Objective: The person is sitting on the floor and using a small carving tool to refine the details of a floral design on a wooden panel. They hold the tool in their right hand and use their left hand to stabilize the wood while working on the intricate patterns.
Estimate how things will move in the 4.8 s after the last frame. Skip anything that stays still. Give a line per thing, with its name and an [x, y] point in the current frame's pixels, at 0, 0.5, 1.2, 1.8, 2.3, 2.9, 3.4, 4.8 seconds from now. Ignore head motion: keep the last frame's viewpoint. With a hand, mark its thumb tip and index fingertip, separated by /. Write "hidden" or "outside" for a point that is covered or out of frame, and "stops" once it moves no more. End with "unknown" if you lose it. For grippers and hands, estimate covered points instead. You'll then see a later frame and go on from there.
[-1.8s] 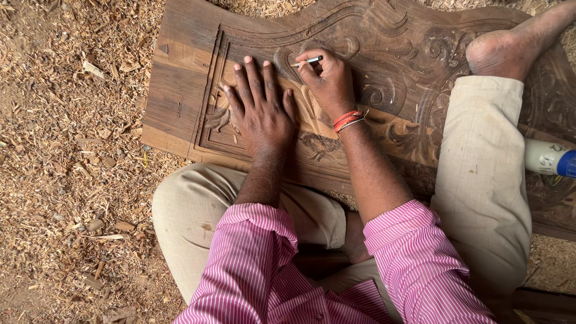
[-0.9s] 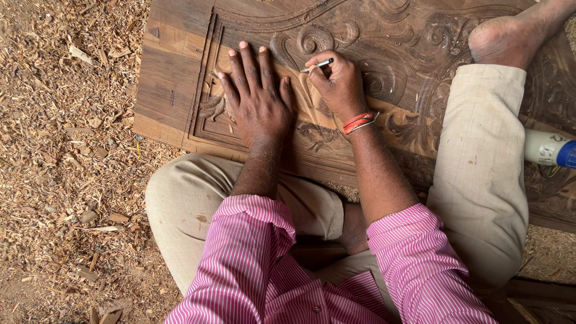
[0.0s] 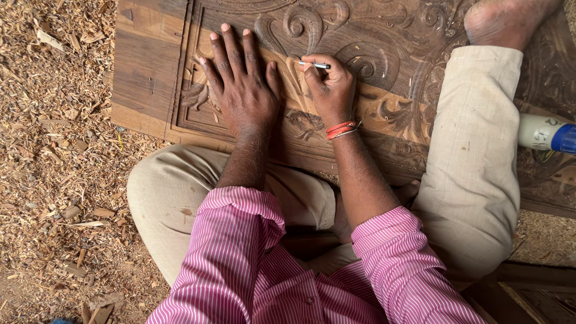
short pencil with black end: [314, 65] [313, 69] [316, 65] [316, 71] [317, 65] [316, 50] [309, 44] [287, 18]
right hand: [307, 65]/[306, 58] [308, 69]/[305, 66] [309, 65]/[308, 58] [309, 72]/[308, 70] [310, 65]/[309, 61] [311, 50]/[309, 46] [302, 44]/[301, 43] [282, 17]/[281, 14]

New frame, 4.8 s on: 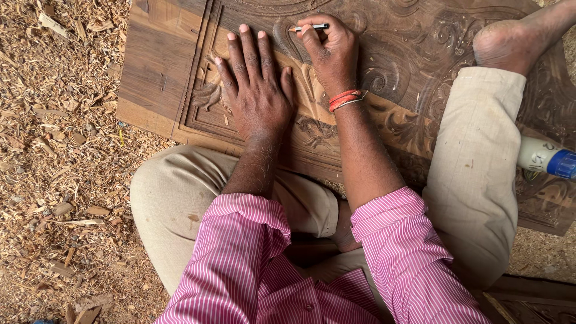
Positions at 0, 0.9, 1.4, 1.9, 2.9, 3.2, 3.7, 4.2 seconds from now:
short pencil with black end: [310, 28] [310, 14] [314, 14] [304, 25] [307, 20] [300, 24] [298, 32] [303, 39]
left hand: [287, 64]/[258, 31] [287, 64]/[258, 31] [286, 63]/[257, 29] [287, 71]/[251, 40] [291, 69]/[256, 38] stops
right hand: [305, 27]/[303, 23] [306, 11]/[304, 11] [315, 9]/[311, 19] [301, 24]/[298, 21] [302, 18]/[300, 13] [296, 23]/[293, 20] [292, 30]/[292, 29] [296, 35]/[298, 35]

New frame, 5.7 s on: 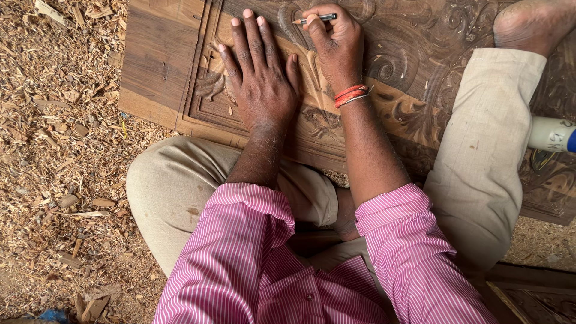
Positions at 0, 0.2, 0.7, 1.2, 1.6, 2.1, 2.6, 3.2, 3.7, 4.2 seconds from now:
short pencil with black end: [316, 19] [319, 24] [326, 39] [352, 28] [375, 22] [347, 9] [352, 9] [360, 22] [359, 34] [352, 19]
right hand: [310, 16]/[308, 14] [312, 22]/[311, 21] [318, 39]/[318, 38] [349, 31]/[348, 21] [373, 21]/[371, 13] [338, 8]/[337, 5] [342, 7]/[343, 5] [352, 19]/[353, 17] [352, 32]/[350, 31] [343, 19]/[342, 15]

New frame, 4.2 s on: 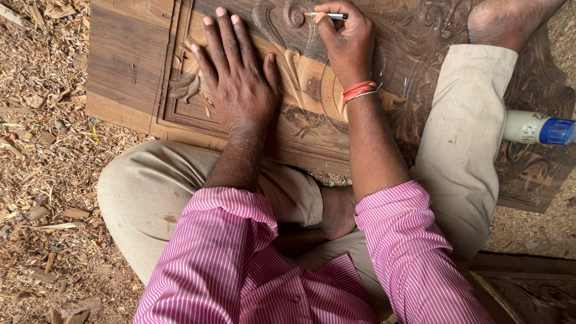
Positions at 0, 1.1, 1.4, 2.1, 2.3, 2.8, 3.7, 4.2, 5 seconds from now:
short pencil with black end: [328, 15] [331, 22] [330, 34] [328, 43] [325, 50] [325, 52] [321, 62] [324, 61] [333, 36]
right hand: [318, 16]/[317, 11] [323, 21]/[323, 20] [323, 32]/[323, 31] [320, 42]/[321, 39] [318, 50]/[318, 46] [318, 52]/[317, 48] [312, 61]/[313, 58] [315, 61]/[314, 58] [326, 34]/[325, 33]

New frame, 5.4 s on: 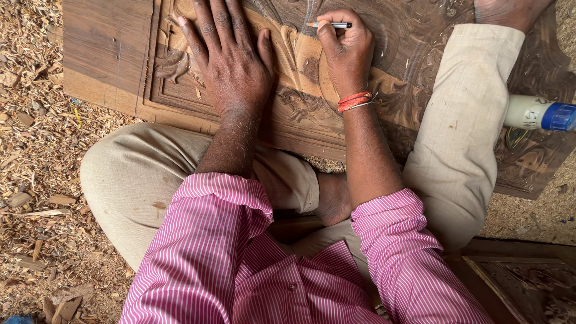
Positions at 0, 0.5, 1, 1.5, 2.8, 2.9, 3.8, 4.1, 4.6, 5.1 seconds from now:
short pencil with black end: [330, 24] [328, 32] [331, 41] [334, 19] [358, 10] [368, 7] [363, 7] [367, 4] outside hidden
right hand: [322, 23]/[322, 19] [321, 32]/[319, 29] [323, 39]/[322, 36] [329, 18]/[326, 19] [352, 3]/[351, 3] [364, 2]/[362, 4] [358, 2]/outside outside outside outside

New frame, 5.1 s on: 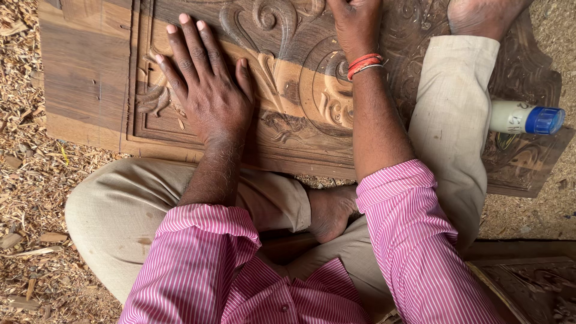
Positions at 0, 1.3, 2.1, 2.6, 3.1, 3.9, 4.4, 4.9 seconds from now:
short pencil with black end: hidden [346, 9] hidden hidden hidden hidden [327, 17] [320, 21]
right hand: outside/[337, 9] [338, 1]/[339, 13] outside/[335, 8] outside/[334, 12] outside/[333, 16] [328, 0]/[328, 20] [317, 11]/[322, 22] [314, 18]/[317, 24]

